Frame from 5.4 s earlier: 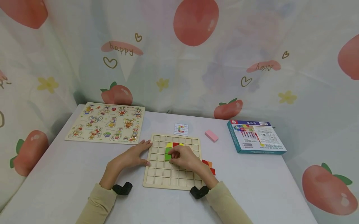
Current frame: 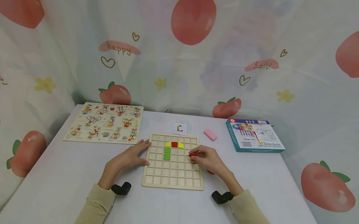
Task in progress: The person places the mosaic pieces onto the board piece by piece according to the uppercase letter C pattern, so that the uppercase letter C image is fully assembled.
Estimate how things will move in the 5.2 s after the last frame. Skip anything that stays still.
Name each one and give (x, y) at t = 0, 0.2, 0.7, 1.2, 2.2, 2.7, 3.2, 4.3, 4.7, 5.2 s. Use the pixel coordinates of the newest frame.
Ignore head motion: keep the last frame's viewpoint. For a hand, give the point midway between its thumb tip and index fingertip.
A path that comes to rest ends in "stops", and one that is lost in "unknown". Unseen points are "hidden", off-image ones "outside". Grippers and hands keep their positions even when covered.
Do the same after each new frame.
red quarter-circle tile: (192, 155) (189, 156) (180, 158) (172, 158) (166, 163) stops
right hand: (196, 155) (193, 155) (185, 155) (177, 158) (172, 162) (172, 163) (176, 161) (209, 155) (215, 159) (214, 164)

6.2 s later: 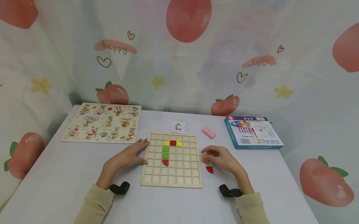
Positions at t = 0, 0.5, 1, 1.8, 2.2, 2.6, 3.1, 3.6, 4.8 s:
orange square tile: (205, 158) (198, 157) (189, 158) (180, 161) (175, 163) (172, 163) stops
right hand: (209, 155) (203, 153) (196, 157) (187, 159) (181, 162) (178, 164) (179, 164) (182, 164) unknown

